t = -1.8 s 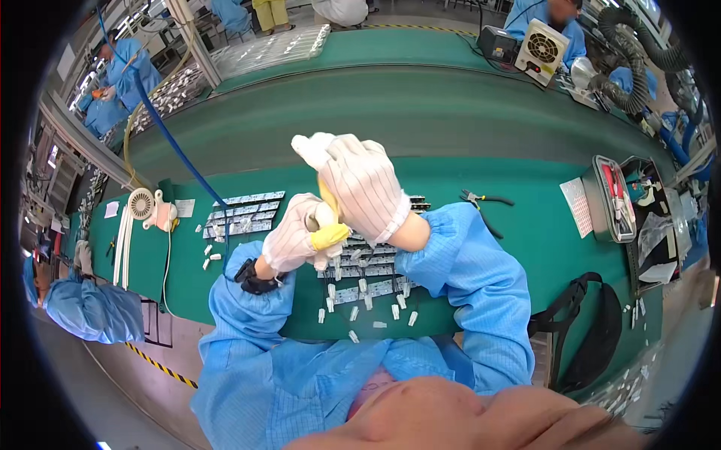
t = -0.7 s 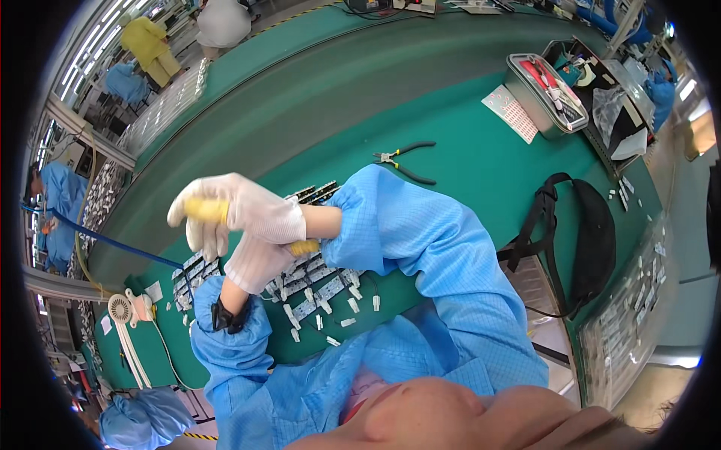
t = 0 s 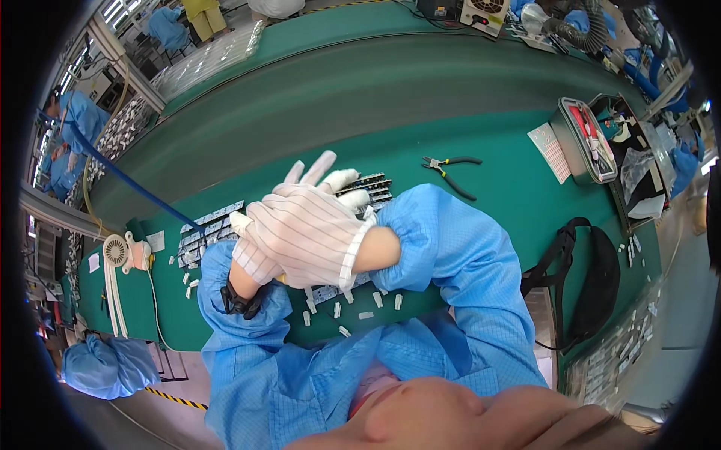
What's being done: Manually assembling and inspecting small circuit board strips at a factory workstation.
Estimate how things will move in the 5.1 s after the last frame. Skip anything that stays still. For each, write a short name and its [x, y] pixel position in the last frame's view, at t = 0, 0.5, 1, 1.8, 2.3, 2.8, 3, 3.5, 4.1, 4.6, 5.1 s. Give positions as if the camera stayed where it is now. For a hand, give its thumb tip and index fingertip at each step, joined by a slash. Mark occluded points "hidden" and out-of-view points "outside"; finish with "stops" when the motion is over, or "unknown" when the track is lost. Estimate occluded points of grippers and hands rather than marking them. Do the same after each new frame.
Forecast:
left hand: [340, 233]/[356, 180] [291, 263]/[299, 235] [337, 220]/[328, 202] [333, 211]/[323, 202] [335, 214]/[324, 205] [344, 215]/[326, 209] [341, 216]/[326, 211] [320, 239]/[317, 196] [316, 218]/[311, 192] [335, 238]/[326, 209] [333, 239]/[326, 210]
right hand: [286, 252]/[256, 213] [291, 272]/[241, 227] [270, 167]/[270, 84] [263, 166]/[272, 91] [269, 170]/[273, 95] [248, 222]/[280, 101] [252, 194]/[270, 105] [307, 161]/[271, 140] [371, 170]/[359, 153] [373, 185]/[366, 169] [371, 185]/[365, 171]

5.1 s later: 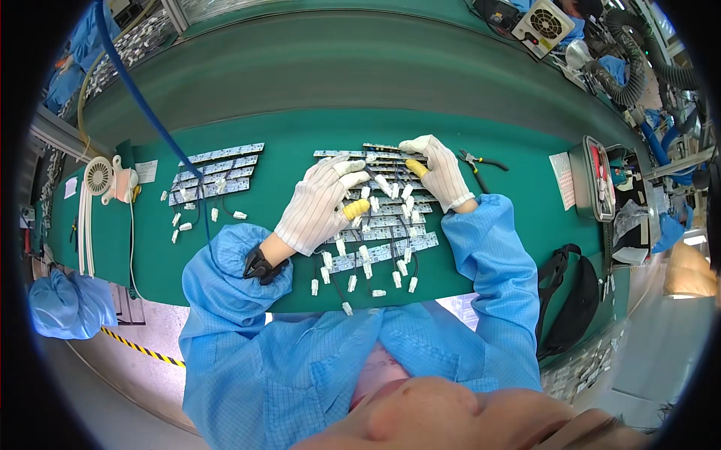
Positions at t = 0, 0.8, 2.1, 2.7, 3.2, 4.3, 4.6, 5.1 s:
long LED circuit strip with wired connectors: [367, 155] [360, 141] [359, 159] [358, 162] [358, 162] [367, 162] [360, 155] [386, 139]
left hand: [363, 205]/[365, 174] [267, 124]/[274, 96] [309, 191]/[300, 142] [307, 195]/[299, 156] [305, 193]/[298, 153] [332, 189]/[325, 159] [309, 176]/[307, 136] [142, 175]/[107, 219]
right hand: [407, 161]/[405, 146] [412, 140]/[409, 132] [439, 161]/[429, 144] [458, 165]/[437, 141] [451, 163]/[440, 140] [438, 159]/[438, 143] [453, 144]/[434, 133] [456, 146]/[440, 130]

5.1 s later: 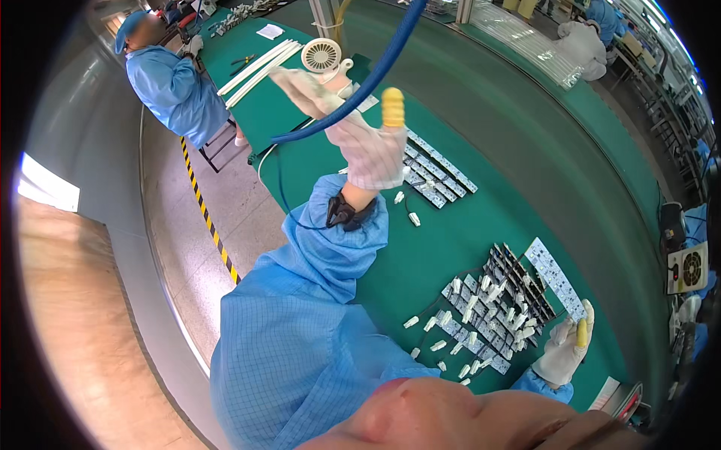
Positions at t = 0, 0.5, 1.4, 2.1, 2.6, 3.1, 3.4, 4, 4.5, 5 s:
long LED circuit strip with wired connectors: [558, 278] [563, 283] [543, 275] [549, 284] [542, 283] [541, 285] [540, 283] [549, 280] [543, 285] [536, 283]
left hand: [371, 101]/[312, 94] [470, 146]/[472, 142] [514, 256]/[521, 234] [515, 269]/[528, 248] [513, 278]/[525, 252] [511, 278]/[522, 251] [508, 269]/[522, 246] [524, 268]/[532, 248] [510, 269]/[526, 244] [500, 256]/[502, 240]

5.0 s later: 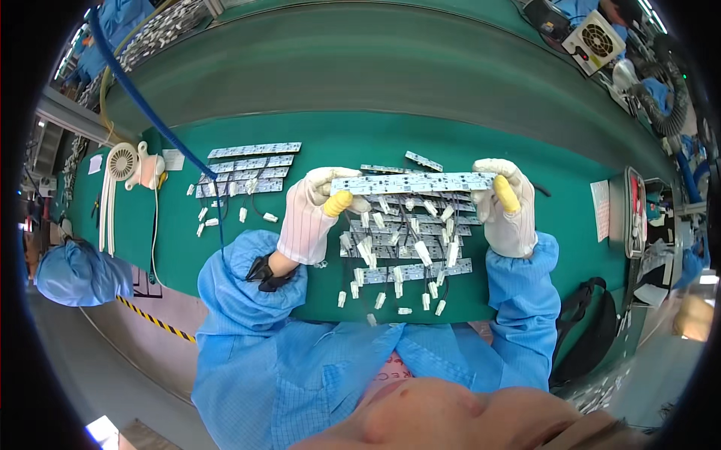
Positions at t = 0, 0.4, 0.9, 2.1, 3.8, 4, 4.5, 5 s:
long LED circuit strip with wired connectors: [413, 183] [412, 182] [421, 185] [419, 199] stops
left hand: [350, 194]/[351, 173] [355, 198]/[353, 172] [365, 205]/[360, 169] [362, 229]/[357, 182] [351, 226]/[347, 179] [357, 227]/[352, 176] [355, 227]/[351, 179] [341, 216]/[344, 176]
right hand: [501, 177]/[480, 166] [492, 180]/[470, 163] [508, 193]/[484, 162] [512, 194]/[502, 168] [514, 199]/[506, 174] [508, 201]/[502, 174] [507, 204]/[507, 179] [514, 205]/[498, 181]

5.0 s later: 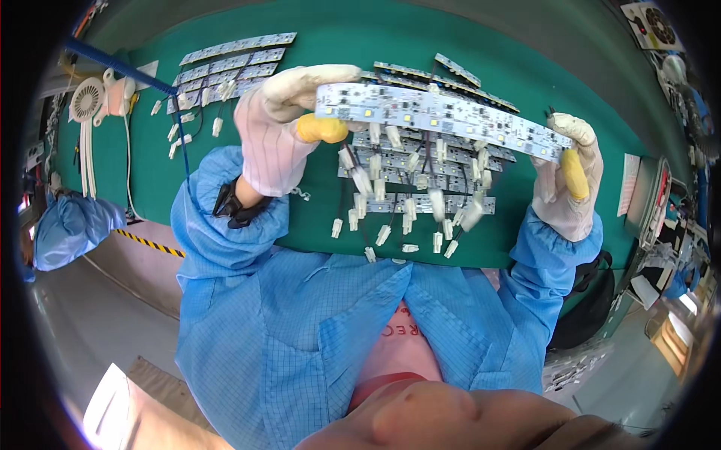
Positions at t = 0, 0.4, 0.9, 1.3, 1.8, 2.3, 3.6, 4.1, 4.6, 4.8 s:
long LED circuit strip with wired connectors: [446, 114] [429, 115] [426, 117] [423, 117] [414, 108] [413, 103] [426, 114] [435, 112] [421, 99] [423, 90]
left hand: [336, 131]/[345, 73] [325, 130]/[330, 66] [318, 133]/[315, 61] [319, 133]/[314, 61] [302, 89]/[298, 49] [288, 67]/[305, 41] [328, 134]/[323, 72] [335, 121]/[331, 61] [321, 66]/[322, 43] [316, 71]/[312, 38]
right hand: [568, 156]/[550, 117] [559, 167]/[549, 122] [556, 163]/[554, 123] [552, 159]/[549, 122] [556, 172]/[531, 119] [549, 175]/[540, 119] [540, 142]/[540, 111] [551, 160]/[557, 123] [563, 171]/[532, 111] [570, 179]/[539, 106]

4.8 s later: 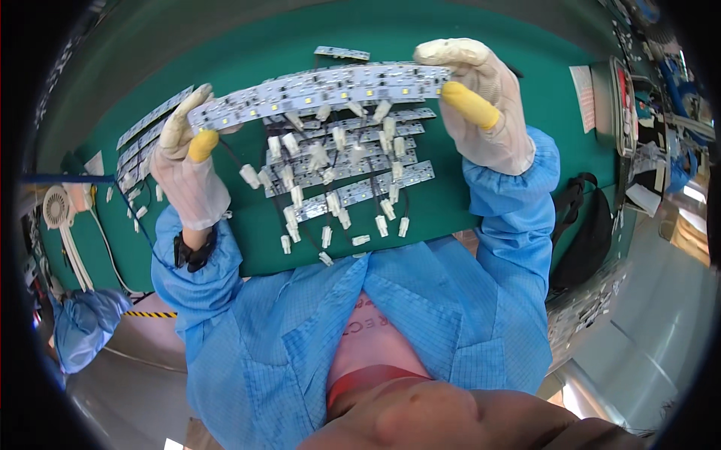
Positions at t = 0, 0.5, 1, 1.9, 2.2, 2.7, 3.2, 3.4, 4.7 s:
long LED circuit strip with wired connectors: [315, 88] [332, 83] [330, 90] [335, 83] [315, 98] [325, 89] [139, 114] [151, 111] [151, 111]
short LED circuit board: [342, 53] [342, 53] [342, 53] [342, 53] [342, 53] [342, 53] [342, 53] [348, 53] [322, 134]
left hand: [207, 118]/[200, 88] [230, 130]/[217, 89] [221, 156]/[220, 98] [227, 126]/[240, 108] [204, 117]/[215, 86] [193, 124]/[226, 99] [95, 137]/[101, 121] [109, 129]/[111, 116] [304, 167]/[290, 109]
right hand: [475, 113]/[428, 52] [462, 79]/[432, 52] [460, 78]/[427, 52] [456, 57]/[426, 61] [441, 96]/[410, 85] [447, 63]/[420, 69] [366, 48]/[357, 25] [357, 41]/[347, 30] [359, 153]/[350, 90]

